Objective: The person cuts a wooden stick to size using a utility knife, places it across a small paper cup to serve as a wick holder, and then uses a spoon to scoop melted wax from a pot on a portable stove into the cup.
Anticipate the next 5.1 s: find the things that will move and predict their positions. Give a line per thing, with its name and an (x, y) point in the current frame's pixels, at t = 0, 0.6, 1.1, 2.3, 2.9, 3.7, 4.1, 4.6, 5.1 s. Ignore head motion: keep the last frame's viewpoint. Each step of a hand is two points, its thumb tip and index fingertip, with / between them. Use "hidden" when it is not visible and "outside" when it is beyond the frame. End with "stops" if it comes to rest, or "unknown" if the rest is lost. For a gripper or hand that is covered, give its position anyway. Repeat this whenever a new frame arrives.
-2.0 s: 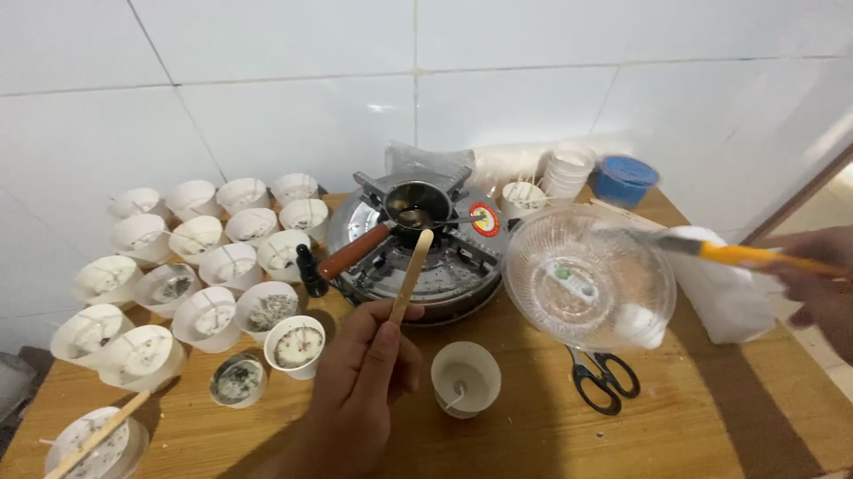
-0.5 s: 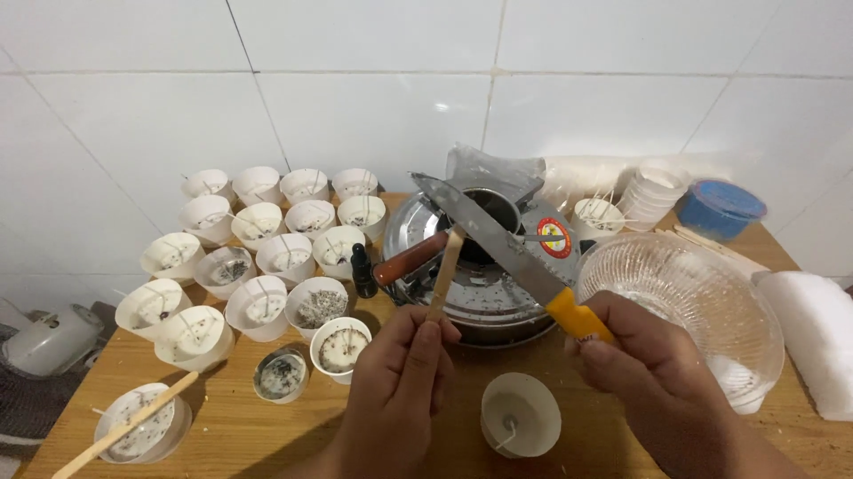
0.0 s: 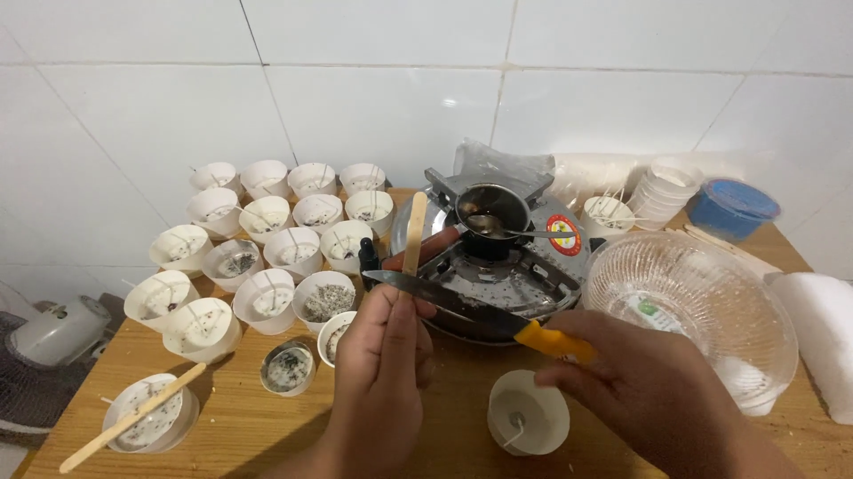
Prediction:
wooden popsicle stick: (411, 263) (412, 259) (408, 259) (415, 266) (424, 271) (418, 269) (421, 271) (420, 275) (391, 261)
yellow-handled knife: (513, 327) (523, 329) (517, 330) (512, 335) (523, 324) (511, 343) (534, 321) (511, 341) (534, 320)
left hand: (403, 300)/(432, 320) (404, 303)/(421, 337) (398, 306)/(416, 329) (405, 311)/(420, 336) (409, 313)/(429, 347) (409, 324)/(413, 356) (404, 318)/(431, 331) (332, 297)/(387, 361) (373, 293)/(417, 309)
right hand: (550, 368)/(558, 329) (560, 362)/(552, 317) (556, 358)/(546, 304) (555, 358)/(545, 310) (560, 359)/(553, 303) (555, 364)/(536, 317) (574, 355)/(555, 306) (554, 373)/(532, 325) (573, 354)/(552, 303)

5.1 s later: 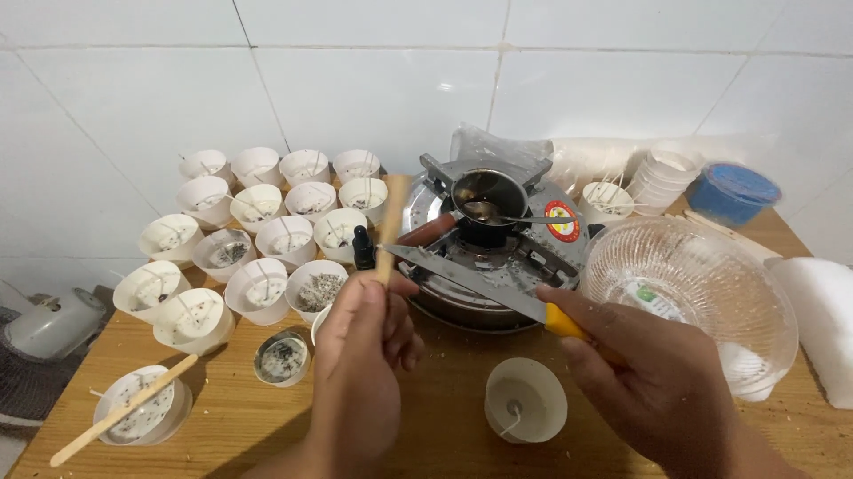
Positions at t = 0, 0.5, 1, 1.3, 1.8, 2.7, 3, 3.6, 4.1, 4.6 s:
wooden popsicle stick: (386, 249) (393, 251) (406, 253) (403, 251) (412, 257) (437, 271) (447, 284) (431, 265) (443, 279) (433, 268)
yellow-handled knife: (533, 309) (531, 307) (521, 323) (521, 322) (513, 325) (508, 325) (554, 280) (515, 329) (569, 271) (520, 326)
left hand: (368, 282)/(413, 298) (390, 285)/(412, 301) (390, 296)/(402, 322) (386, 293)/(395, 324) (395, 300)/(404, 327) (418, 310)/(440, 321) (426, 318)/(444, 337) (414, 310)/(438, 322) (424, 318)/(447, 325) (412, 311)/(443, 289)
right hand: (573, 342)/(553, 291) (570, 344)/(551, 291) (563, 342)/(548, 299) (548, 347)/(551, 291) (549, 353)/(544, 296) (548, 349)/(534, 296) (582, 326)/(580, 263) (551, 344)/(554, 288) (590, 323)/(591, 260) (552, 353)/(545, 296)

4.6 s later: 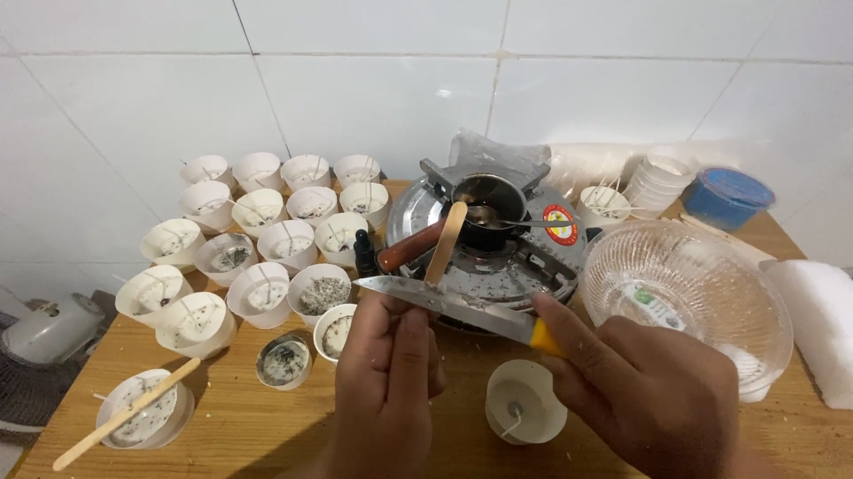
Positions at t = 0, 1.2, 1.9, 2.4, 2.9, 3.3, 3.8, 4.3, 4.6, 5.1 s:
wooden popsicle stick: (436, 270) (442, 277) (446, 278) (445, 286) (421, 262) (374, 254) (384, 245) (380, 249) (367, 244) (378, 248)
yellow-handled knife: (521, 327) (518, 328) (526, 317) (569, 274) (520, 323) (587, 272) (559, 279) (558, 288) (544, 308) (538, 309)
left hand: (415, 313)/(445, 291) (423, 314)/(446, 322) (422, 315)/(445, 326) (422, 317)/(445, 330) (401, 306)/(419, 329) (388, 286)/(402, 312) (380, 279)/(415, 270) (361, 281)/(377, 270) (355, 281)/(353, 279) (364, 281)/(357, 286)
right hand: (552, 354)/(545, 298) (550, 351)/(544, 299) (560, 337)/(558, 287) (592, 322)/(589, 262) (550, 347)/(544, 295) (624, 303)/(604, 261) (588, 304)/(589, 279) (584, 316)/(599, 294) (575, 333)/(599, 307) (562, 344)/(600, 312)

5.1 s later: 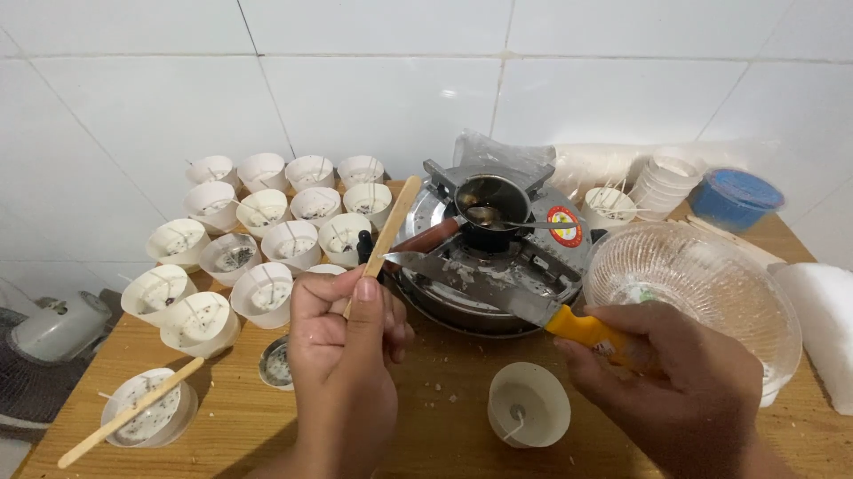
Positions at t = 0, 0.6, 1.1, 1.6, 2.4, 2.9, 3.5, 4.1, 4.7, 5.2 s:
wooden popsicle stick: (380, 250) (388, 253) (387, 252) (390, 257) (378, 247) (394, 251) (374, 245) (374, 261) (401, 257) (407, 261)
yellow-handled knife: (541, 313) (540, 316) (542, 319) (535, 337) (550, 342) (542, 337) (539, 331) (538, 331) (552, 306) (549, 297)
left hand: (365, 284)/(359, 288) (382, 295)/(375, 290) (385, 300)/(375, 297) (372, 302)/(365, 301) (366, 277)/(362, 279) (377, 287)/(371, 290) (362, 275)/(361, 278) (379, 280)/(389, 337) (386, 278)/(433, 301) (390, 285)/(431, 246)
right hand: (566, 348)/(604, 316) (565, 349)/(583, 329) (573, 351)/(582, 337) (566, 362)/(553, 372) (587, 366)/(545, 393) (573, 356)/(533, 365) (576, 355)/(540, 362) (582, 354)/(556, 336) (583, 341)/(574, 300) (577, 327)/(576, 286)

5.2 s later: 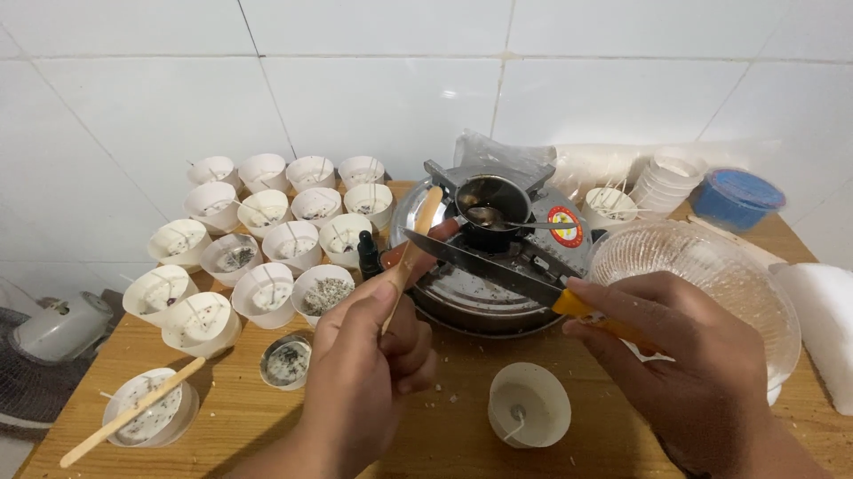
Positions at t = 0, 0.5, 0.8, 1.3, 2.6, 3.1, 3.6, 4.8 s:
wooden popsicle stick: (407, 261) (410, 262) (414, 265) (416, 264) (420, 267) (413, 265) (412, 264) (534, 344)
yellow-handled knife: (549, 297) (533, 310) (544, 298) (540, 307) (550, 300) (560, 294) (744, 428) (618, 429)
left hand: (390, 284)/(431, 246) (396, 283)/(441, 237) (394, 294)/(440, 261) (396, 296)/(442, 262) (400, 298)/(432, 292) (390, 291)/(424, 273) (397, 292)/(419, 291) (488, 355)/(499, 363)
right hand: (577, 326)/(576, 286) (567, 339)/(559, 303) (569, 335)/(568, 294) (571, 335)/(571, 293) (575, 337)/(571, 301) (589, 328)/(587, 289) (789, 472)/(775, 411) (567, 361)/(560, 330)

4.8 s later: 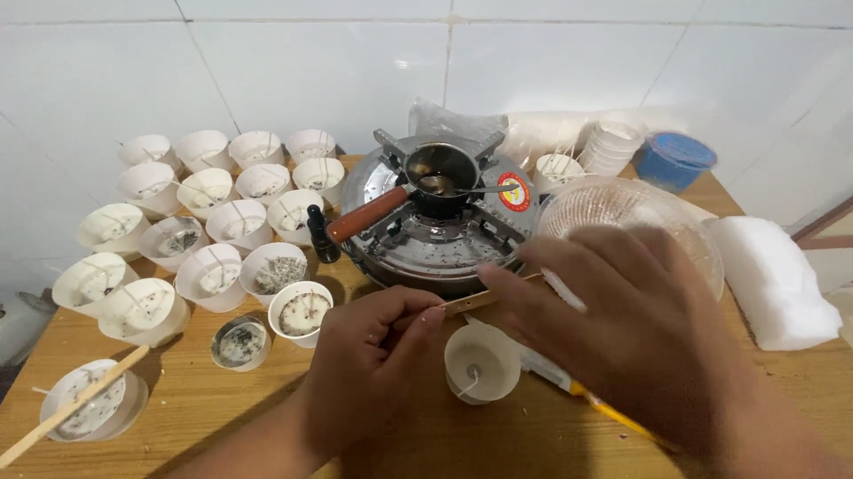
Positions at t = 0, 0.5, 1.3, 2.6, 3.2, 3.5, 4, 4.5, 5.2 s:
wooden popsicle stick: (477, 299) (531, 299) (504, 309) (477, 361) (479, 358) (478, 354) (482, 360) (482, 359) (492, 326)
left hand: (434, 312)/(446, 321) (419, 362)/(461, 336) (483, 378)/(476, 369) (478, 349)/(485, 345) (477, 347)/(481, 345) (475, 351)/(481, 351) (473, 356)/(484, 345) (458, 395)/(476, 369) (473, 394)/(489, 392)
right hand: (505, 311)/(496, 281) (574, 286)/(579, 273) (556, 270)/(526, 270) (510, 327)/(506, 333) (508, 326)/(507, 333) (508, 327)/(506, 332) (509, 328)/(504, 336) (513, 326)/(508, 331) (527, 299)/(523, 301)

